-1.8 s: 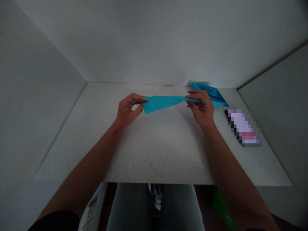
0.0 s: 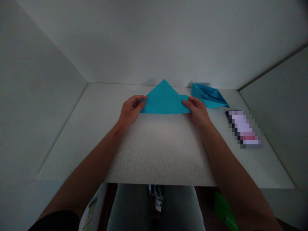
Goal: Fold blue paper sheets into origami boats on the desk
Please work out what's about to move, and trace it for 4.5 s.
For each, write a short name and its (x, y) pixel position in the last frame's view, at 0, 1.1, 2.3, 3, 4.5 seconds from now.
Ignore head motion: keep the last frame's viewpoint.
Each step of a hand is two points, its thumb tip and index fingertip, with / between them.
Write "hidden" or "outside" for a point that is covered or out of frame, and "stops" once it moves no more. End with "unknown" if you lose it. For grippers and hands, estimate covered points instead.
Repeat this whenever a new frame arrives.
blue origami paper boat: (165, 101) (165, 98) (167, 96) (164, 110) (162, 119)
left hand: (148, 102)/(147, 99) (147, 112)/(150, 96) (148, 103)/(145, 101) (149, 106)/(147, 97) (152, 108)/(152, 103)
right hand: (182, 101)/(185, 99) (182, 107)/(183, 94) (184, 101)/(186, 102) (181, 106)/(183, 99) (176, 114)/(178, 112)

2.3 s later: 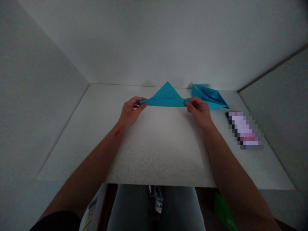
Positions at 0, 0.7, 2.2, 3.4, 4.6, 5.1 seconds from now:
blue origami paper boat: (167, 97) (164, 111) (162, 120) (166, 107) (165, 109) (165, 116)
left hand: (148, 104)/(146, 102) (150, 107)/(148, 98) (153, 109)/(152, 104) (157, 111)/(153, 101) (156, 112)/(153, 111) (163, 127)/(160, 121)
right hand: (184, 102)/(186, 103) (182, 107)/(184, 100) (176, 114)/(179, 113) (172, 109)/(175, 104) (175, 107)/(174, 106) (162, 124)/(160, 109)

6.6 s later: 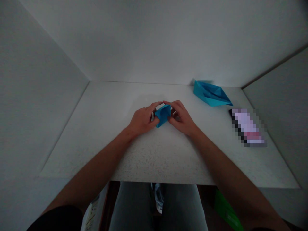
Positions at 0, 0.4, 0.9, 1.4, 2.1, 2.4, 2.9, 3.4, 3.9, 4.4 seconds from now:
blue origami paper boat: (163, 114) (161, 106) (164, 109) (163, 103) (166, 100) (157, 103) (159, 102) (158, 105) (157, 106) (155, 107)
left hand: (157, 118)/(162, 103) (152, 105)/(155, 103) (159, 108)/(158, 106) (150, 98)/(148, 102) (157, 108)/(154, 101) (159, 109)/(156, 104) (143, 93)/(145, 96) (142, 94)/(137, 90) (139, 94)/(138, 91) (139, 95)/(139, 94)
right hand: (167, 117)/(162, 103) (173, 106)/(169, 104) (169, 109)/(169, 112) (176, 102)/(177, 107) (175, 107)/(177, 110) (172, 111)/(173, 111) (176, 106)/(177, 110) (178, 104)/(178, 101) (174, 107)/(172, 101) (169, 116)/(166, 114)

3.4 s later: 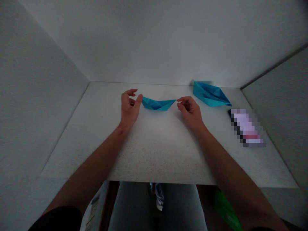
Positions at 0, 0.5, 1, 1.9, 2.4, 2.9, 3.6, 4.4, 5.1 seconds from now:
blue origami paper boat: (158, 105) (157, 106) (154, 107) (220, 116) (220, 116) (218, 115) (206, 113) (177, 127) (162, 143)
left hand: (142, 95)/(136, 91) (138, 95)/(138, 92) (139, 95)/(139, 95) (141, 97)/(142, 96) (147, 103)/(147, 101) (144, 149)/(144, 140) (149, 153)/(147, 148) (146, 149)/(146, 142) (151, 148)/(147, 139)
right hand: (177, 104)/(178, 101) (174, 108)/(172, 102) (168, 117)/(166, 114) (247, 139)/(259, 133) (235, 193)/(228, 187) (213, 125)/(217, 118) (201, 129)/(202, 118) (184, 139)/(179, 132) (171, 152)/(168, 143)

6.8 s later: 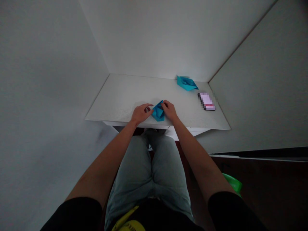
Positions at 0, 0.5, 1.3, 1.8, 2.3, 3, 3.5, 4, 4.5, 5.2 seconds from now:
blue origami paper boat: (158, 112) (161, 110) (157, 110) (159, 109) (159, 108) (158, 108) (156, 107) (156, 106) (160, 105) (157, 107)
left hand: (153, 110)/(153, 106) (159, 112)/(153, 104) (158, 111)/(156, 102) (156, 108)/(157, 101) (157, 108)/(157, 101) (154, 106)/(155, 102) (153, 108)/(155, 102) (147, 108)/(149, 101) (152, 108)/(153, 103) (150, 108)/(151, 103)
right hand: (160, 103)/(161, 107) (162, 100)/(161, 103) (156, 109)/(158, 105) (162, 100)/(162, 105) (165, 98)/(162, 105) (164, 101)/(165, 106) (162, 105)/(162, 109) (166, 106)/(164, 110) (171, 101)/(172, 107) (158, 109)/(160, 109)

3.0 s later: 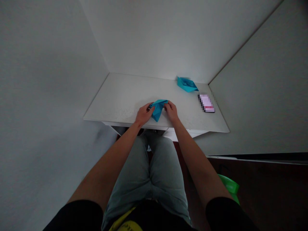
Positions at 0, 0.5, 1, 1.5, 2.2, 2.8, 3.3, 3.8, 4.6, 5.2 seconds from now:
blue origami paper boat: (158, 109) (156, 108) (155, 107) (159, 107) (157, 108) (154, 110) (158, 109) (153, 114) (154, 112) (155, 111)
left hand: (154, 107)/(154, 103) (153, 109)/(155, 103) (147, 109)/(149, 102) (152, 109)/(153, 104) (149, 109)/(150, 104) (149, 105)/(148, 106) (150, 106)/(149, 102) (154, 107)/(152, 105) (150, 104)/(150, 106) (138, 99)/(140, 103)
right hand: (164, 102)/(164, 107) (162, 106)/(162, 110) (166, 107)/(164, 111) (171, 103)/(172, 108) (158, 110)/(160, 110) (162, 107)/(162, 106) (163, 104)/(163, 109) (157, 110)/(157, 109) (157, 108)/(159, 110) (164, 103)/(165, 103)

